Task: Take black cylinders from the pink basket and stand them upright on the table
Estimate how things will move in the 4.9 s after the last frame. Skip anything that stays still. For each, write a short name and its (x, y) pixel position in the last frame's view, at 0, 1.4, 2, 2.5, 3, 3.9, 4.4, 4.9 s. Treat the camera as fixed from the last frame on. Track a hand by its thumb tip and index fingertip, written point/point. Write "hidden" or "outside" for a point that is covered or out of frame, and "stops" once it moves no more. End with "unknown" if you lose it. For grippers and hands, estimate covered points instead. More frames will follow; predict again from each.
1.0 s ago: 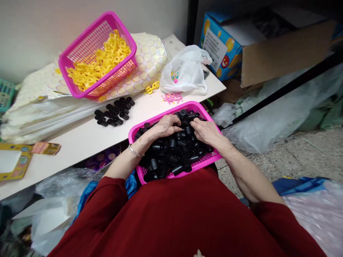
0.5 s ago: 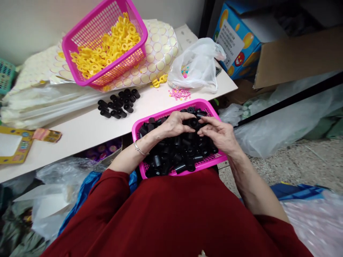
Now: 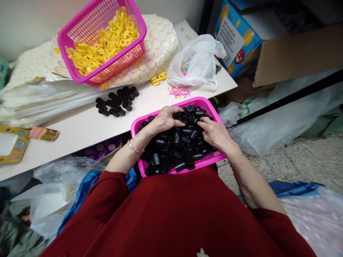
black plastic cylinder: hidden (202, 128) (198, 131) (125, 109) (120, 112) (112, 116) stops
black plastic cylinder: hidden hidden hidden hidden (199, 120) (245, 138) (240, 133) (228, 127)
left hand: (185, 126)/(186, 118) (194, 136)/(196, 128) (195, 138)/(195, 134) (139, 108)/(133, 109) unknown
right hand: (204, 129)/(195, 127) (197, 132)/(197, 127) (192, 137)/(196, 122) (207, 120)/(206, 120) (199, 127)/(195, 124) (233, 140)/(231, 131) (223, 137)/(230, 129) (216, 131)/(221, 120)

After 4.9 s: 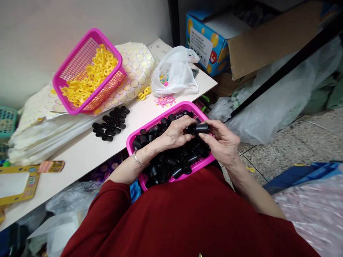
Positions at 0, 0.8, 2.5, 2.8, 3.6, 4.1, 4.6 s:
black plastic cylinder: (203, 128) (200, 132) hidden (98, 137) stops
black plastic cylinder: hidden hidden (195, 124) (197, 127) (205, 132) stops
left hand: (194, 134)/(197, 127) (192, 140)/(196, 133) (99, 134)/(94, 131) (165, 121)/(171, 121) (188, 145)/(188, 142) (191, 132)/(194, 127) (194, 134)/(196, 129)
right hand: (200, 133)/(202, 121) (198, 136)/(199, 125) (196, 127)/(192, 119) (197, 133)/(201, 120) (202, 136)/(210, 125) (201, 135)/(209, 123) (202, 133)/(210, 123)

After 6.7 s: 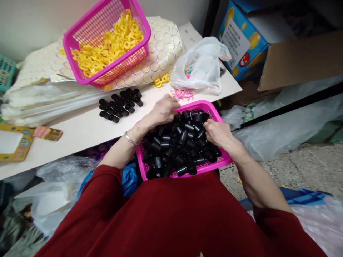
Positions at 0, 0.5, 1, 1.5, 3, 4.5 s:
black plastic cylinder: hidden (213, 127) (215, 127) (214, 126) (214, 121) (101, 108)
left hand: (174, 112)/(176, 114) (194, 122)/(199, 120) (203, 129)/(204, 126) (213, 113)/(209, 111) (202, 128)/(212, 116) (92, 107)/(95, 110)
right hand: (209, 130)/(204, 130) (213, 130)/(211, 124) (216, 129)/(212, 123) (215, 128)/(215, 122) (205, 123)/(214, 116) (204, 133)/(205, 132)

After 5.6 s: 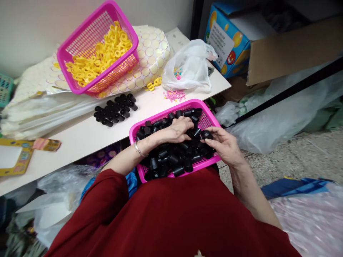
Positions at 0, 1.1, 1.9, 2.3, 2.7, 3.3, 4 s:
black plastic cylinder: (207, 135) (197, 133) (188, 134) (103, 129) (103, 122) (107, 124) (107, 124)
left hand: (188, 138)/(192, 133) (190, 140)/(192, 133) (186, 140)/(191, 132) (108, 123)/(107, 128) (108, 123)/(103, 119) (180, 136)/(185, 137) (192, 139)/(194, 135)
right hand: (204, 139)/(204, 131) (198, 135)/(192, 129) (184, 136)/(192, 126) (195, 137)/(194, 133) (190, 131)/(181, 127) (197, 136)/(196, 129) (197, 138)/(192, 128)

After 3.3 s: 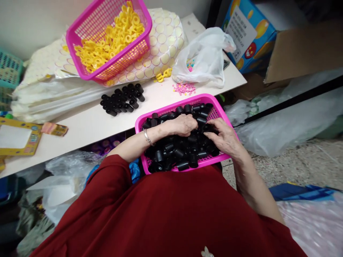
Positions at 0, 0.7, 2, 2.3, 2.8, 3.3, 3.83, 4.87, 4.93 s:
black plastic cylinder: (209, 128) (209, 130) (111, 113) (115, 113) (115, 113) (115, 113) (115, 113) hidden hidden
black plastic cylinder: hidden hidden hidden (203, 123) (216, 122) (217, 128) (209, 128) (124, 114) (124, 112)
left hand: (187, 131)/(192, 132) (201, 134)/(202, 130) (119, 112)/(114, 115) (152, 109)/(150, 104) (193, 130)/(194, 129) (199, 128)/(200, 124) (201, 130)/(201, 126) (130, 112)/(129, 118) (130, 111)/(129, 118)
right hand: (205, 132)/(204, 125) (206, 134)/(201, 123) (197, 126)/(196, 124) (201, 128)/(197, 121) (210, 127)/(213, 119) (210, 131)/(209, 122) (206, 133)/(204, 124) (201, 132)/(196, 126) (201, 131)/(197, 124)

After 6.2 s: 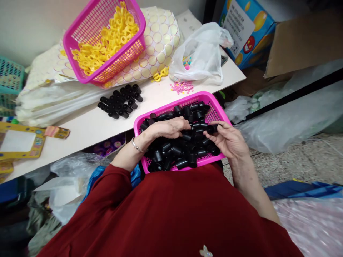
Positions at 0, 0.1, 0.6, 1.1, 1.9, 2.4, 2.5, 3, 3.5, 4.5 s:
black plastic cylinder: (211, 129) (212, 129) (210, 124) (208, 126) (199, 128) (117, 118) (116, 118) (114, 119) stops
left hand: (180, 134)/(190, 132) (181, 131)/(191, 128) (197, 134)/(194, 124) (198, 137)/(197, 130) (200, 136)/(202, 128) (125, 113)/(122, 114) unknown
right hand: (215, 125)/(211, 124) (211, 127)/(209, 123) (204, 129)/(209, 117) (203, 129)/(206, 119) (194, 129)/(195, 125) (201, 120)/(199, 117) (201, 124)/(197, 122) (191, 130)/(190, 130) (192, 130)/(193, 122) (192, 134)/(189, 126)

